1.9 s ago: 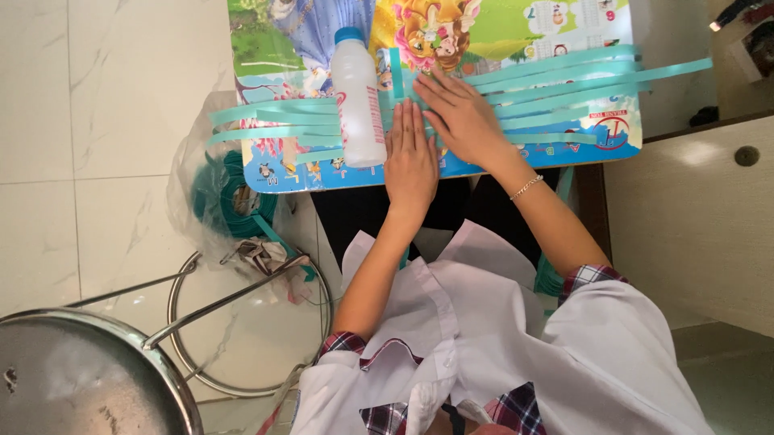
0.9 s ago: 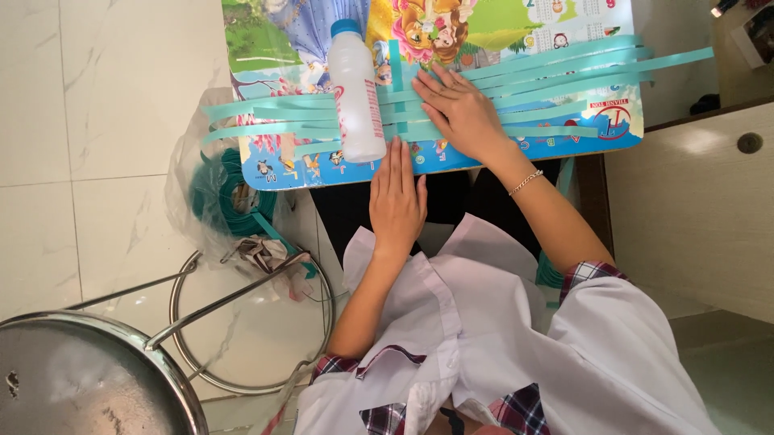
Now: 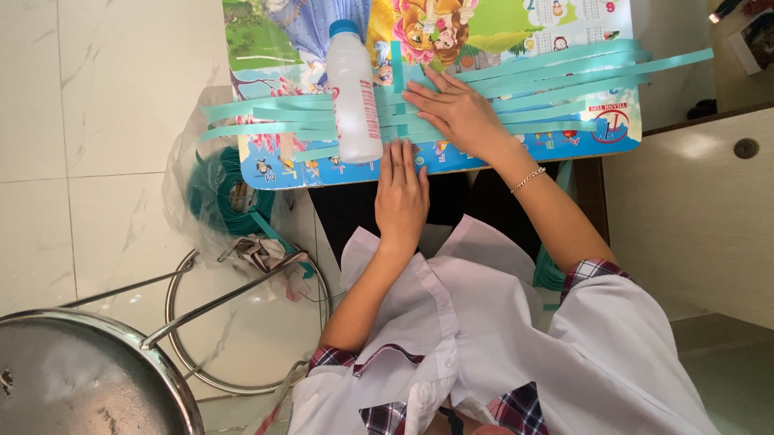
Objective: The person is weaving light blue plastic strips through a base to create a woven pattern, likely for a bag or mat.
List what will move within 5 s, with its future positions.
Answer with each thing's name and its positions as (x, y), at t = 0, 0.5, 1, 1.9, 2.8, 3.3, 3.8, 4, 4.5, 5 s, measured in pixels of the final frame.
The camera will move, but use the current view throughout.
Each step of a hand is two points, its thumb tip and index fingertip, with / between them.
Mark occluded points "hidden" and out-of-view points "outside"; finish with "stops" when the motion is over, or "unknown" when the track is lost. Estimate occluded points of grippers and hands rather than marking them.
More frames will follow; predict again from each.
long strip from small teal coil: (564, 179) (564, 179) (564, 179) (564, 179) (634, 240) (745, 343) (667, 229) (640, 190) (558, 203) (594, 287)
left hand: (423, 165)/(406, 138) (423, 167)/(406, 139) (439, 128)/(411, 86) (431, 121)/(407, 90) (434, 121)/(413, 91) (438, 120)/(417, 90) (437, 121)/(416, 91) (435, 122)/(412, 90) (428, 131)/(411, 92) (424, 120)/(408, 91)
right hand: (420, 114)/(403, 94) (420, 116)/(404, 95) (425, 115)/(408, 87) (575, 150)/(565, 152) (634, 201)/(641, 187) outside unknown

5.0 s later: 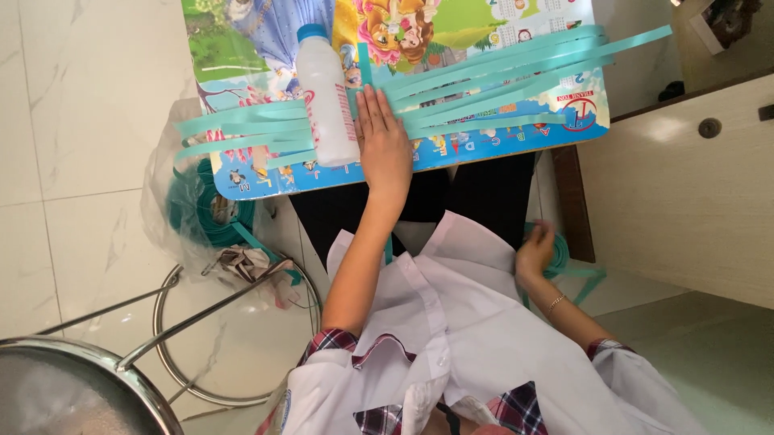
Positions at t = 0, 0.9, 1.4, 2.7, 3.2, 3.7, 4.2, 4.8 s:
long strip from small teal coil: (578, 274) (548, 195) stops
left hand: (397, 121)/(378, 93) (396, 121)/(380, 90) (405, 173)/(400, 136) (391, 178)/(379, 143) (395, 164)/(379, 124) (396, 161)/(380, 124) (398, 158)/(379, 122) (399, 135)/(373, 107)
right hand: (542, 229)/(541, 223) (394, 103)/(382, 73) (393, 110)/(376, 87) (383, 125)/(375, 85) (385, 123)/(375, 85) (385, 121)/(366, 98) stops

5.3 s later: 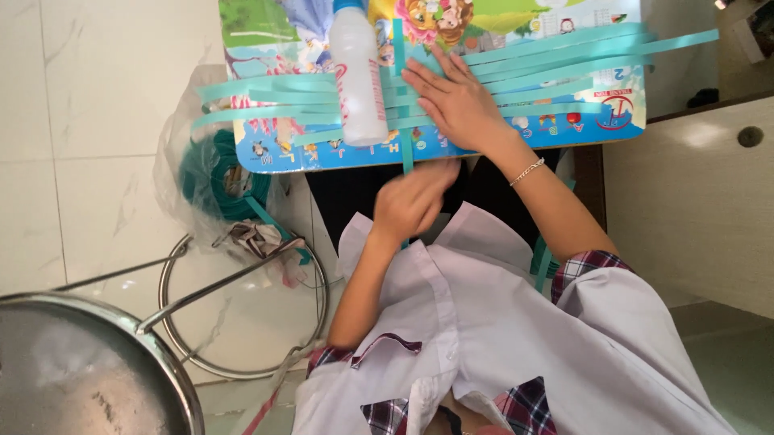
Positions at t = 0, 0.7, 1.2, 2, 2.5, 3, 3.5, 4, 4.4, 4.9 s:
light blue plastic weaving strip: hidden hidden hidden hidden hidden hidden hidden (268, 228) (362, 221) (414, 213)
strip from large teal coil: (273, 222) (277, 223) (271, 237) (221, 263) (268, 242) stops
left hand: (425, 185)/(440, 163) (288, 236)/(280, 218) (278, 249)/(288, 244) (226, 276)/(226, 281) (296, 257)/(275, 227) (332, 257)/(319, 234) (328, 244)/(327, 226) (268, 248)/(269, 242) (361, 233)/(363, 222) (405, 223)/(417, 218)
right hand: (422, 102)/(403, 75) (421, 101)/(404, 75) (419, 101)/(403, 75) (419, 100)/(403, 75) (419, 100)/(403, 74) (416, 100)/(401, 74) (415, 99)/(400, 74) (416, 98)/(400, 74) (417, 99)/(402, 73) (425, 101)/(418, 64)

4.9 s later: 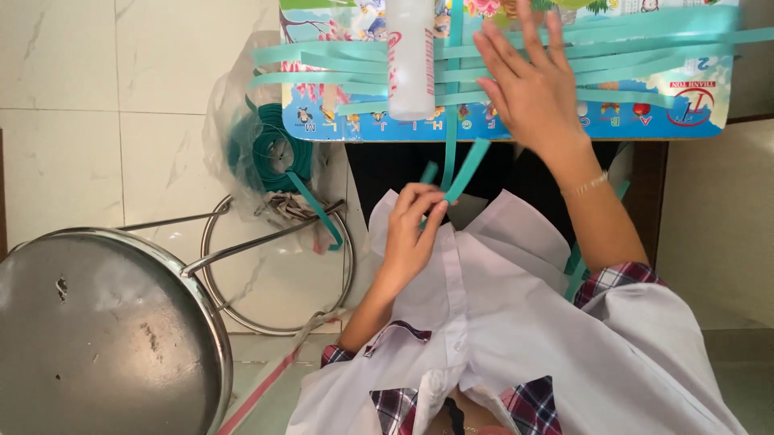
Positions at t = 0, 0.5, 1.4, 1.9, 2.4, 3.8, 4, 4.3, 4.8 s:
light blue plastic weaving strip: (452, 196) (501, 194) (478, 187) (479, 186) (474, 180) (478, 150) (490, 128) stops
left hand: (443, 204)/(455, 201) (476, 190)/(470, 196) (442, 145)/(459, 105) (449, 147)/(460, 105) (444, 133)/(457, 101) (486, 145)/(480, 100) (487, 140)/(476, 101) (491, 132)/(482, 97) (491, 131)/(481, 98)
right hand: (479, 78)/(476, 36) (504, 164)/(488, 170) (476, 148)/(461, 152) (477, 147)/(461, 152) (468, 149)/(455, 146) (488, 100)/(500, 86) (504, 90)/(509, 87) (519, 72)/(513, 75) (498, 89)/(498, 77)

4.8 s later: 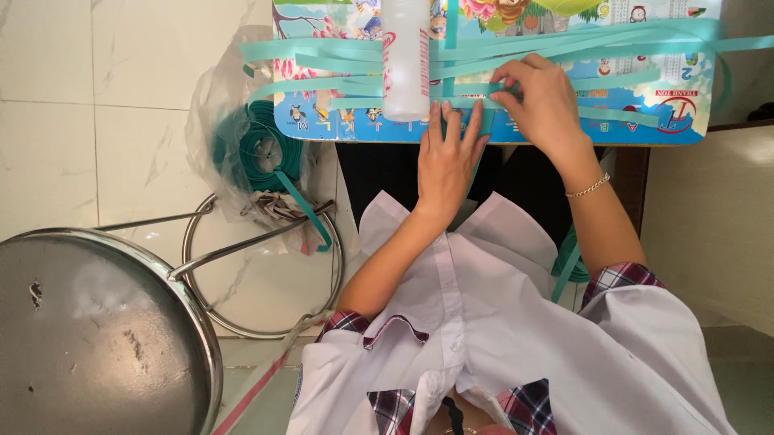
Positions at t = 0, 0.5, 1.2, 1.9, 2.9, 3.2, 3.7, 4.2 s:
light blue plastic weaving strip: (484, 130) (485, 129) (488, 128) (498, 126) (495, 122) (492, 116) (469, 80) (465, 71)
base of light blue plastic strips: (505, 66) (505, 67) (509, 68) (526, 61) (517, 68) stops
right hand: (494, 93)/(494, 81) (493, 91)/(498, 83) (511, 92)/(517, 93) (534, 89)/(515, 80) (512, 83)/(514, 80) (504, 49)/(504, 46) (471, 39)/(473, 40) (461, 43)/(464, 39)

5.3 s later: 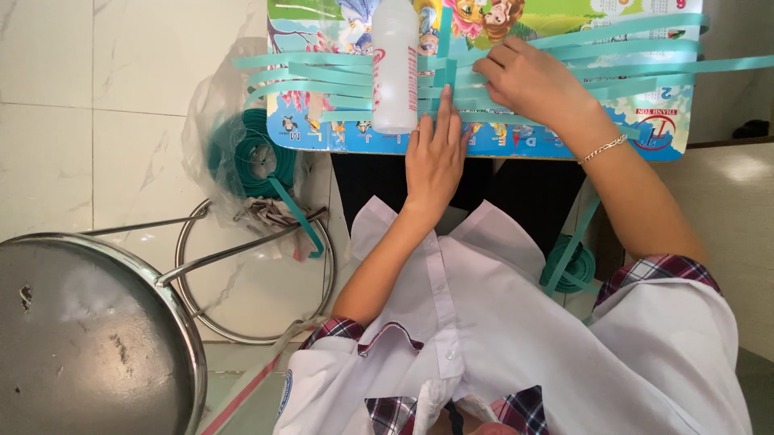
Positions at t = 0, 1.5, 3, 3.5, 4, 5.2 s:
left hand: (471, 127)/(452, 115) (442, 135)/(455, 122) (448, 128)/(456, 112) (445, 130)/(453, 102) (445, 129)/(451, 103) (445, 130)/(448, 92)
right hand: (491, 82)/(480, 68) (495, 55)/(469, 47) (466, 66)/(467, 61) (464, 57)/(469, 56) (455, 58)/(459, 55) (459, 66)/(470, 59)

